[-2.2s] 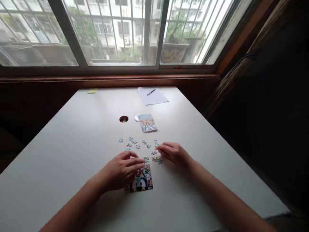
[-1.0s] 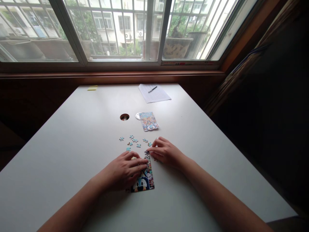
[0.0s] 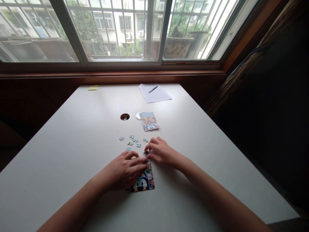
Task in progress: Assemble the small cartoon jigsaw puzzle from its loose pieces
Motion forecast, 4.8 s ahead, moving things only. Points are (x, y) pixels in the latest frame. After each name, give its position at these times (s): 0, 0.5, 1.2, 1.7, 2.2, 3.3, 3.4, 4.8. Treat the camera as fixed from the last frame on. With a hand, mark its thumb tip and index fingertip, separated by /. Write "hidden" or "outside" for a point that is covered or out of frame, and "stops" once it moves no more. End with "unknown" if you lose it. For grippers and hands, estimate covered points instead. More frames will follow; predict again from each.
left hand: (137, 172)/(149, 166) (138, 172)/(149, 166) (138, 173)/(150, 166) (138, 173)/(149, 166) (138, 172)/(150, 166) (110, 141)/(112, 142) (109, 142)/(109, 143) (105, 152)/(107, 152)
right hand: (149, 155)/(146, 152) (148, 153)/(148, 153) (148, 152)/(147, 153) (147, 153)/(148, 152) (151, 154)/(148, 154) (175, 136)/(173, 136) (175, 136)/(172, 137) (169, 144)/(167, 146)

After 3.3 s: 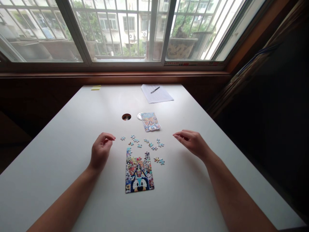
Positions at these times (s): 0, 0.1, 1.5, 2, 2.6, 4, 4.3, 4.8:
left hand: (111, 141)/(113, 141) (110, 141)/(111, 143) (106, 151)/(108, 151) (111, 153)/(113, 158) (127, 160)/(127, 167) (137, 166)/(147, 165) (136, 165)/(148, 162) (135, 164)/(147, 160)
right hand: (177, 137)/(174, 137) (176, 138)/(173, 138) (170, 145)/(168, 147) (162, 152)/(158, 151) (158, 155)/(153, 156) (156, 155)/(150, 154) (154, 156)/(148, 153) (153, 156)/(148, 154)

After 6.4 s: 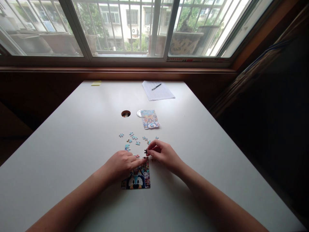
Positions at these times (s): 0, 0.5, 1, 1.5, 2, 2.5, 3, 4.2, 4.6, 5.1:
left hand: (133, 162)/(146, 159) (130, 162)/(144, 157) (130, 161)/(143, 158) (129, 162)/(143, 157) (134, 163)/(145, 163) (133, 163)/(146, 163) (129, 162)/(140, 164) stops
right hand: (150, 152)/(149, 152) (151, 151)/(149, 151) (152, 152)/(150, 152) (152, 151)/(150, 151) (150, 154)/(145, 155) (149, 156)/(145, 157) (149, 155)/(146, 152) (149, 155)/(146, 156) stops

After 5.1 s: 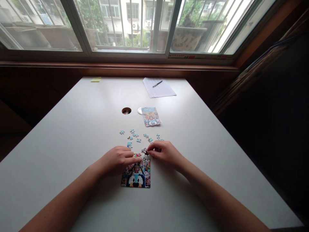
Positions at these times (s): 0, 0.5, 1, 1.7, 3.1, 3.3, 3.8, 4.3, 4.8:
left hand: (132, 159)/(142, 160) (131, 159)/(141, 160) (132, 159)/(141, 161) (121, 145)/(131, 150) (139, 166)/(150, 162) stops

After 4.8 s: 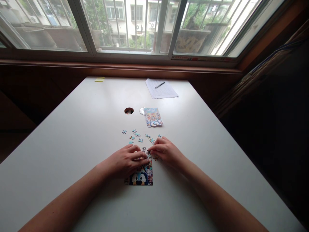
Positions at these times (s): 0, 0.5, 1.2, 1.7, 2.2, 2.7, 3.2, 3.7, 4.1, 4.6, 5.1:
dark multicolored jigsaw piece: (149, 152) (149, 152) (149, 153) (155, 146) stops
left hand: (140, 165)/(150, 162) (141, 165)/(150, 162) (140, 165)/(150, 162) (138, 162)/(146, 160) (137, 157)/(146, 153) (134, 152)/(146, 153) (132, 148)/(144, 147) (110, 133)/(112, 134) (108, 136)/(110, 136) stops
right hand: (152, 151)/(148, 152) (153, 151)/(149, 151) (153, 152)/(150, 152) (159, 145)/(156, 146) (157, 145)/(155, 145) (151, 150)/(148, 150) (151, 151)/(149, 150) (171, 135)/(166, 133) (168, 138)/(165, 137) (170, 136)/(165, 136) (166, 141)/(163, 140)

